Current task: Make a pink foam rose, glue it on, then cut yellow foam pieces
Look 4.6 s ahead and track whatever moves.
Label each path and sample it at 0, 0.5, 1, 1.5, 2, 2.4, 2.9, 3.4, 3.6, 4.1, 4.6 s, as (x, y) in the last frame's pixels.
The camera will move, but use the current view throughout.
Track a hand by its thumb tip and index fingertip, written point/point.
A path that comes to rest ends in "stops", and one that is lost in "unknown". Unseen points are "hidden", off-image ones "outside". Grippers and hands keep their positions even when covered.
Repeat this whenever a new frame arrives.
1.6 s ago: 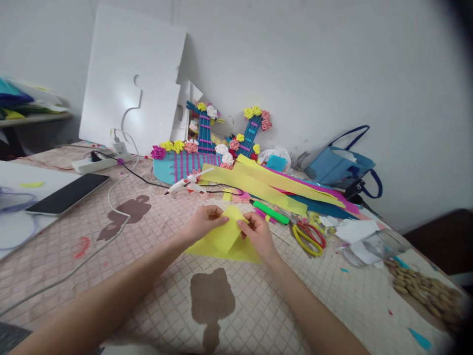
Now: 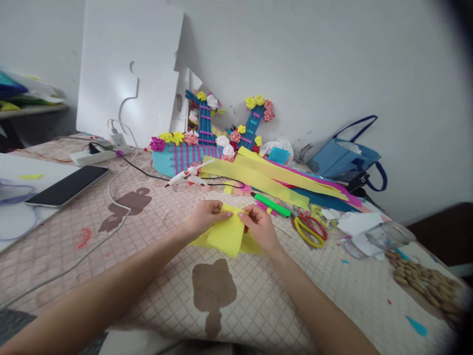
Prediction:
folded yellow foam strip: (227, 233) (226, 235) (226, 236) (234, 233) (232, 247) (230, 237) (224, 225) (226, 225) (226, 222) (223, 223) (223, 224)
left hand: (235, 216)/(227, 217) (237, 219)/(230, 220) (234, 213)/(228, 216) (231, 209)/(228, 212) (234, 221)/(229, 223) (230, 213)/(225, 217) (223, 205)/(218, 208) (222, 205)/(217, 208) (220, 205)/(216, 208) (215, 203)/(213, 205) (214, 204)/(212, 205)
right hand: (239, 214)/(241, 217) (239, 215)/(240, 219) (236, 218)/(238, 218) (236, 220)/(240, 222) (231, 230)/(234, 229) (241, 212)/(239, 214) (242, 219)/(235, 211) (239, 223)/(237, 211) (243, 216)/(241, 209) (225, 244)/(219, 220) (227, 250)/(223, 220)

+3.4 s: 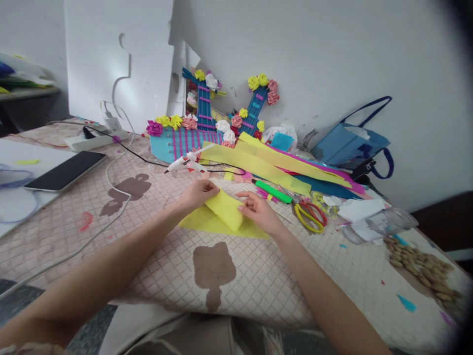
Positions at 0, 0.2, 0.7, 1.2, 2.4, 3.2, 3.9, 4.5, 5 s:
left hand: (221, 190)/(217, 194) (219, 191)/(216, 194) (215, 189)/(213, 191) (214, 190)/(212, 191) (231, 193)/(226, 196) (220, 191)/(218, 193) (216, 190)/(214, 192) (213, 192)/(213, 193) (224, 180)/(220, 183)
right hand: (238, 208)/(236, 197) (242, 201)/(241, 195) (225, 228)/(218, 206) (226, 234)/(222, 205) (231, 212)/(230, 190) (239, 214)/(239, 218) (216, 226)/(217, 200) (225, 236)/(223, 210) (239, 205)/(242, 196)

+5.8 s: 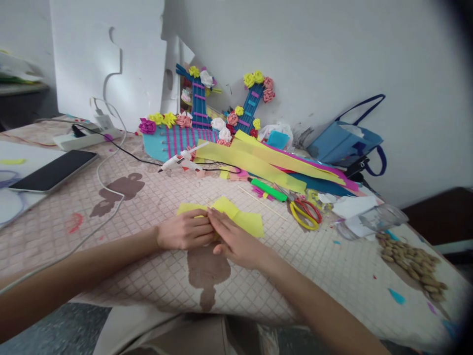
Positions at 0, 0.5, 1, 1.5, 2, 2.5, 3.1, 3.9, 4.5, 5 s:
left hand: (212, 241)/(216, 244) (208, 237)/(214, 235) (192, 235)/(209, 225) (191, 239)/(209, 227) (195, 247)/(210, 233) (195, 242)/(209, 226) (196, 245)/(210, 234) (196, 246)/(212, 230) (196, 247)/(211, 237) (215, 202)/(219, 196)
right hand: (211, 255)/(207, 213) (216, 240)/(214, 214) (216, 241)/(215, 214) unknown

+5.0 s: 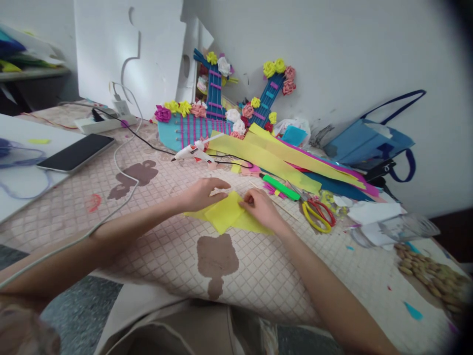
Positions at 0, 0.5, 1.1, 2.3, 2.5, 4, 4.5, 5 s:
folded yellow foam strip: (225, 212) (227, 213) (237, 197) (240, 191) (242, 190) (244, 212) (240, 217) (240, 216)
left hand: (227, 195)/(230, 189) (242, 194)/(239, 192) (242, 195)/(238, 197) (239, 186)/(231, 190) (241, 191)/(234, 194) (245, 197)/(237, 199) (243, 191)/(237, 194) (243, 193)/(236, 194)
right hand: (242, 203)/(246, 204) (243, 198)/(246, 194) (257, 186)/(259, 192) (250, 197)/(249, 194) (250, 196)/(248, 192) (250, 194)/(246, 193) (251, 194)/(250, 193) (249, 197)/(251, 191)

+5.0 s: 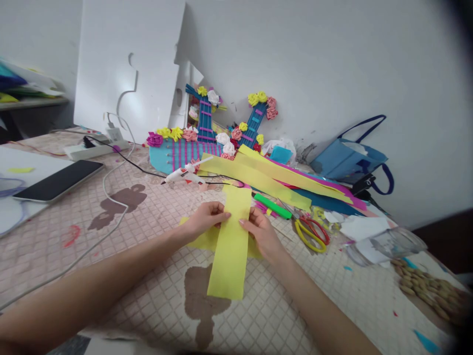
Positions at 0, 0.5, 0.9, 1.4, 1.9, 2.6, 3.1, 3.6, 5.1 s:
folded yellow foam strip: (232, 242) (236, 233) (236, 232) (236, 223) (233, 243) (236, 236) (234, 223) (234, 211) (225, 206)
left hand: (234, 216)/(227, 217) (233, 215)/(228, 214) (235, 219)/(229, 219) (232, 221)/(228, 218) (234, 213)/(233, 219) (238, 223)/(234, 223) (232, 214)/(228, 219) (224, 201)/(220, 207) (225, 206)/(226, 205)
right hand: (240, 220)/(242, 213) (243, 220)/(245, 214) (245, 218)/(246, 210) (239, 223)/(240, 209) (242, 222)/(243, 221) (243, 216)/(245, 218) (247, 213)/(248, 215) (252, 211)/(252, 212) (306, 231)/(317, 231)

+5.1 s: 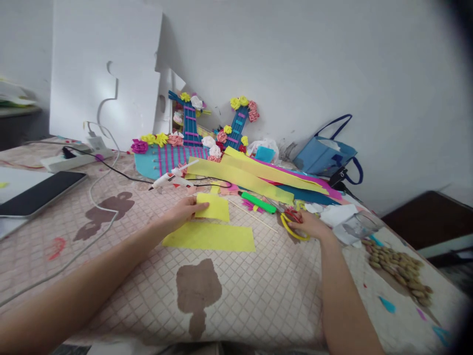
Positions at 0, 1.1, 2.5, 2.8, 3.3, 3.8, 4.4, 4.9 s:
folded yellow foam strip: (212, 206) (208, 185) (212, 188) (211, 187) (211, 189) (214, 194) (213, 193) (217, 199)
red and yellow handled scissors: (292, 221) (233, 243) (240, 237) (240, 238) (240, 238) (242, 236) stops
left hand: (212, 206)/(214, 205) (199, 188)/(201, 185) (203, 192)/(207, 188) (202, 192)/(206, 190) (203, 193)/(206, 190) (206, 198)/(210, 194) (205, 197)/(208, 194) (208, 202)/(212, 195)
right hand: (290, 223)/(299, 222) (251, 226)/(211, 248) (254, 220)/(231, 246) (254, 222)/(231, 246) (253, 222)/(226, 244) (254, 220)/(229, 244) (251, 226)/(233, 244) (254, 220)/(231, 242)

